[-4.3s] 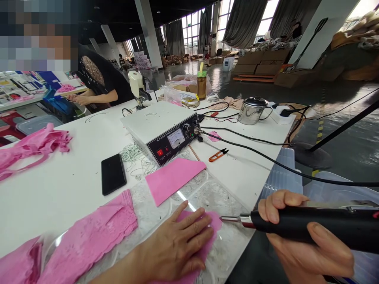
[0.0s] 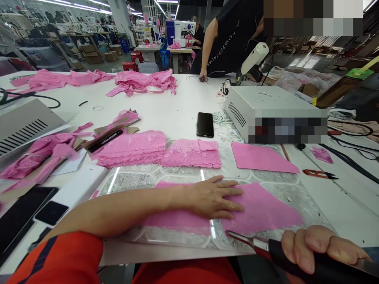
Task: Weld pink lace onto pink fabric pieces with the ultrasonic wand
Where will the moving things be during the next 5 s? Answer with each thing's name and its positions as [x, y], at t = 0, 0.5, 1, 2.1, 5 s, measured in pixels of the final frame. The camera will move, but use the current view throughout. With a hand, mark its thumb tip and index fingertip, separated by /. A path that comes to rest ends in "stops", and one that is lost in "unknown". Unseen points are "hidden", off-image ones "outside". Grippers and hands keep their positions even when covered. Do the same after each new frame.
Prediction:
black ultrasonic welding wand: [313, 263] [307, 263] [301, 264] [315, 277] [186, 220]
left hand: [233, 220]/[242, 210] [232, 220]/[242, 209] [190, 234]/[201, 224] [181, 246]/[203, 230] [120, 212]/[145, 210]

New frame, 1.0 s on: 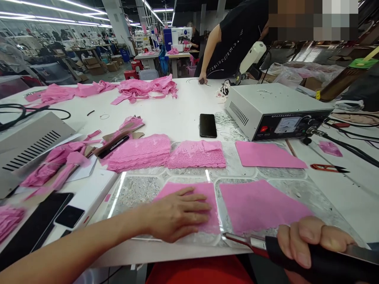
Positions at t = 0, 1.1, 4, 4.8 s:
black ultrasonic welding wand: [314, 257] [328, 267] [196, 217] [182, 217]
left hand: [200, 232]/[211, 222] [192, 244]/[213, 228] [131, 214]/[155, 211] [148, 202]/[164, 202]
right hand: [366, 279]/[326, 252] outside/[313, 253] [205, 218]/[200, 197] [185, 217]/[184, 197]

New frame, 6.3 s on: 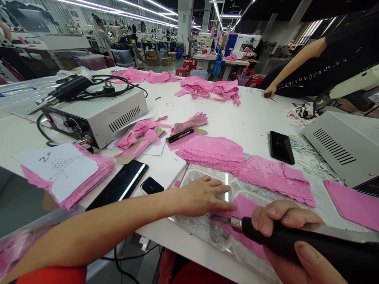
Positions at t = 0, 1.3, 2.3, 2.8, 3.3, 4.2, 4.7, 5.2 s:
black ultrasonic welding wand: [299, 244] outside outside hidden hidden outside outside outside
left hand: [216, 202]/[232, 208] [243, 208]/[252, 207] [235, 216]/[250, 209] [231, 222]/[246, 210] [231, 220]/[246, 211] [236, 224]/[246, 212] [231, 223]/[245, 215] [229, 251]/[230, 226]
right hand: [305, 241]/[292, 230] outside outside unknown

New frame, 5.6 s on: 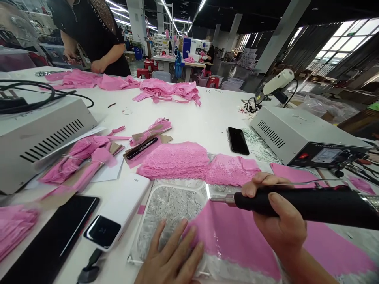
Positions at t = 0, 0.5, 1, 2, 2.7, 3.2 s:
black ultrasonic welding wand: [299, 204] [277, 212] [253, 231] [271, 220] [270, 220] [287, 210]
left hand: [204, 283]/[203, 247] outside/[196, 256] outside/[194, 257] outside/[200, 251] outside/[199, 252] [191, 268]/[197, 252]
right hand: [269, 192]/[266, 186] [271, 201]/[267, 195] [245, 224]/[237, 215] [261, 211]/[254, 205] [257, 212]/[251, 208] [272, 199]/[266, 193]

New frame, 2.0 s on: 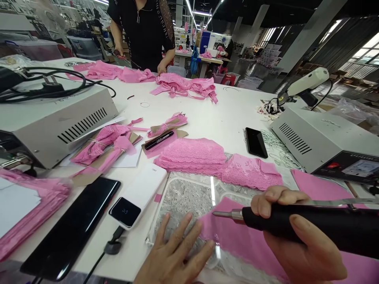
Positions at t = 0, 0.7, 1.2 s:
black ultrasonic welding wand: [305, 223] [305, 223] [322, 216]
left hand: outside/[214, 244] [209, 282]/[213, 245] [204, 258]/[210, 244]
right hand: [294, 213]/[284, 206] [289, 213]/[281, 208] [304, 202]/[297, 196]

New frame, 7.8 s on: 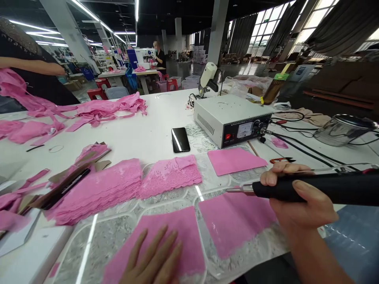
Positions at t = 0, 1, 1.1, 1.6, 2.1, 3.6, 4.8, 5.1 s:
black ultrasonic welding wand: [308, 189] [327, 182] [324, 182] [324, 181] hidden [263, 199] [287, 221] [308, 195]
left hand: [170, 263]/[183, 245] [231, 249]/[233, 222] [230, 248]/[233, 222] [231, 249]/[234, 223] [241, 278]/[236, 233] outside/[235, 260] [237, 282]/[237, 279] [220, 268]/[219, 243]
right hand: [294, 182]/[290, 174] [315, 176]/[315, 169] [312, 174]/[309, 168] [302, 174]/[301, 170] unknown

